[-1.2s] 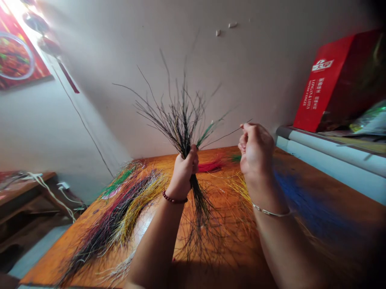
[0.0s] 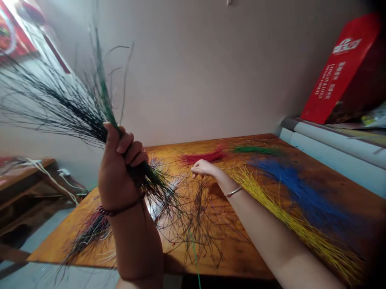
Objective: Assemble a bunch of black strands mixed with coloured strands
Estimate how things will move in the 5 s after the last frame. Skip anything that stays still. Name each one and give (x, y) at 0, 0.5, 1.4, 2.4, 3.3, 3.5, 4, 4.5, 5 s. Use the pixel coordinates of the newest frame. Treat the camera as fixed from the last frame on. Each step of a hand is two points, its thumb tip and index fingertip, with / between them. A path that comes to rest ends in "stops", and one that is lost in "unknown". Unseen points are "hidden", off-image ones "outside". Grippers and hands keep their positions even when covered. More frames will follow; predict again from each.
bunch of black strands mixed with coloured strands: (106, 136) (174, 138) (183, 137) (185, 141) (188, 141) (188, 141) (187, 141) (185, 142) (183, 143)
small bunch of green strands: (107, 108) (200, 124) (215, 127) (216, 134) (216, 133) (215, 132) (217, 132) (216, 134) (211, 129)
left hand: (110, 121)/(123, 135) (190, 132)/(185, 147) (201, 136)/(190, 150) (199, 133)/(194, 150) (203, 134)/(202, 143) (201, 134)/(201, 141) (202, 133)/(202, 141) (200, 133)/(200, 143) (198, 132)/(200, 134)
right hand: (191, 172)/(194, 176) (204, 150)/(200, 138) (212, 127)/(218, 123) (201, 132)/(207, 130) (214, 121)/(207, 129) (221, 121)/(212, 130) (213, 127)/(216, 135) (204, 129)/(202, 128) (210, 125)/(208, 131)

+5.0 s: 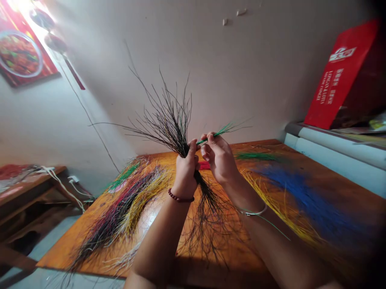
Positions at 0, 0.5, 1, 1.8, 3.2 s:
bunch of black strands mixed with coloured strands: (185, 151) (197, 154) (197, 154) (190, 152) (72, 162)
small bunch of green strands: (210, 138) (221, 141) (224, 141) (215, 141) (231, 135)
left hand: (197, 141)/(200, 143) (209, 147)/(205, 158) (214, 150)/(209, 160) (203, 143)/(203, 154) (88, 145)/(97, 158)
right hand: (208, 135)/(207, 140) (207, 140)/(219, 147) (212, 140)/(227, 149) (203, 140)/(206, 147) (234, 121)/(240, 140)

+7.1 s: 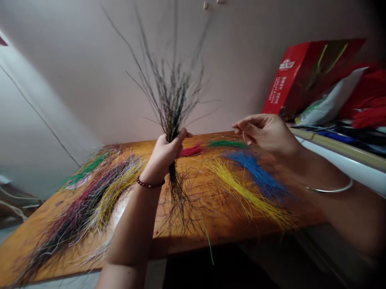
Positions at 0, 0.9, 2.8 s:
bunch of black strands mixed with coloured strands: (172, 135) (77, 134) (153, 130)
left hand: (190, 130)/(190, 138) (106, 126)/(94, 140) (165, 123)/(169, 129)
right hand: (236, 123)/(232, 129) (163, 177)/(164, 182) unknown

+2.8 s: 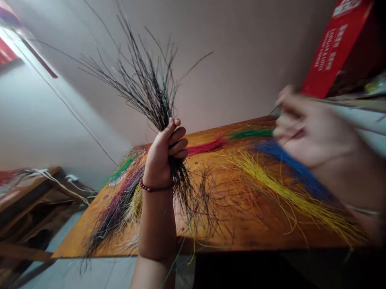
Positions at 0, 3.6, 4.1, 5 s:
bunch of black strands mixed with coloured strands: (165, 128) (193, 167) (195, 167) (184, 163)
single dark strand: hidden (263, 92) (225, 122) hidden
left hand: (176, 119)/(181, 125) (197, 157)/(199, 165) (201, 159)/(202, 165) (185, 155)/(187, 160)

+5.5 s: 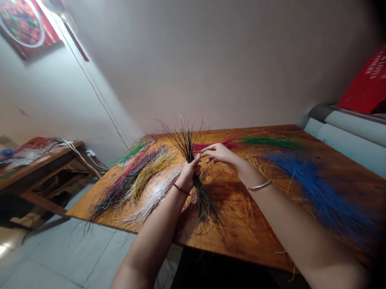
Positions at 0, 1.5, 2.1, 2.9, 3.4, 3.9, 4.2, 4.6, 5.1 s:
bunch of black strands mixed with coloured strands: (191, 162) (189, 160) (191, 163) (192, 163) (183, 161) (190, 162) (194, 164) (195, 164) (190, 162)
left hand: (202, 156)/(199, 162) (197, 153)/(191, 161) (199, 154)/(195, 161) (204, 157)/(200, 163) (187, 150)/(187, 158) (197, 153)/(198, 161) (204, 157)/(201, 164) (205, 157)/(201, 164) (196, 152)/(194, 163)
right hand: (202, 154)/(201, 156) (323, 137)/(327, 140) (299, 144)/(309, 151) (204, 147)/(204, 147) (241, 144)/(238, 145) (206, 164)/(204, 159) (204, 156)/(203, 154) (204, 152)/(206, 155) (235, 125)/(234, 128)

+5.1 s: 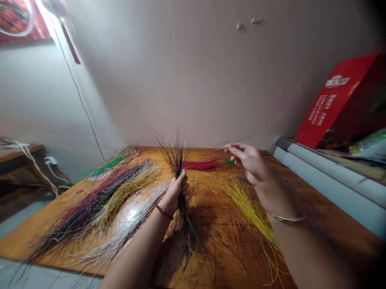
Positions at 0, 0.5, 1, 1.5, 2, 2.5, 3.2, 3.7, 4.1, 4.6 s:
bunch of black strands mixed with coloured strands: (179, 180) (166, 168) (186, 180) (185, 181) (187, 182) stops
single black strand: (230, 144) (186, 210) hidden hidden hidden hidden hidden hidden hidden hidden
left hand: (186, 170)/(183, 182) (167, 162)/(168, 170) (197, 176)/(192, 184) (197, 177)/(190, 184) (199, 178)/(190, 184) (200, 178)/(191, 186) (199, 178)/(191, 185) (199, 178)/(192, 184) (199, 178)/(192, 184) (200, 178)/(196, 185)
right hand: (226, 148)/(224, 150) (186, 203)/(188, 207) (195, 173)/(193, 170) (196, 171)/(196, 171) (196, 169)/(198, 170) (198, 168)/(197, 168) (196, 169)/(199, 172) (195, 170)/(195, 170) (196, 171)/(195, 171) (198, 172)/(199, 176)

